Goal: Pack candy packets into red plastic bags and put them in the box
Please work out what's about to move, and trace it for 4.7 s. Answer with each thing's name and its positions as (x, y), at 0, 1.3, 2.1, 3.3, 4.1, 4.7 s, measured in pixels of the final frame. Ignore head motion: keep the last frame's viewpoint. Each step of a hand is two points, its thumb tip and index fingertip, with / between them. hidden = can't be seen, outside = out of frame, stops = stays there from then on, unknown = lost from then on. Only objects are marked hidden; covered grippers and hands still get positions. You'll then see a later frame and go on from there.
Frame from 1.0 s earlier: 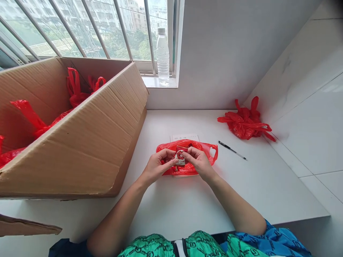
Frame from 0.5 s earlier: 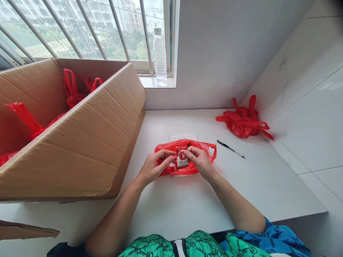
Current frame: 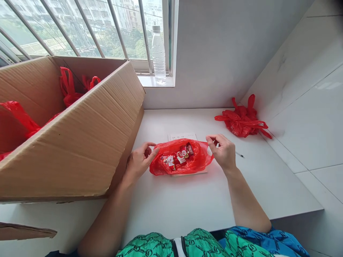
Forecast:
red plastic bag: (181, 158) (188, 160) (182, 162) (179, 159) stops
left hand: (158, 150)/(156, 149) (177, 130)/(188, 126) (182, 150)/(183, 142) (178, 158)/(177, 145) stops
right hand: (207, 138)/(206, 141) (177, 154)/(178, 124) (183, 145)/(178, 143) (182, 164)/(182, 143) (179, 162)/(180, 147) (179, 162)/(179, 148)

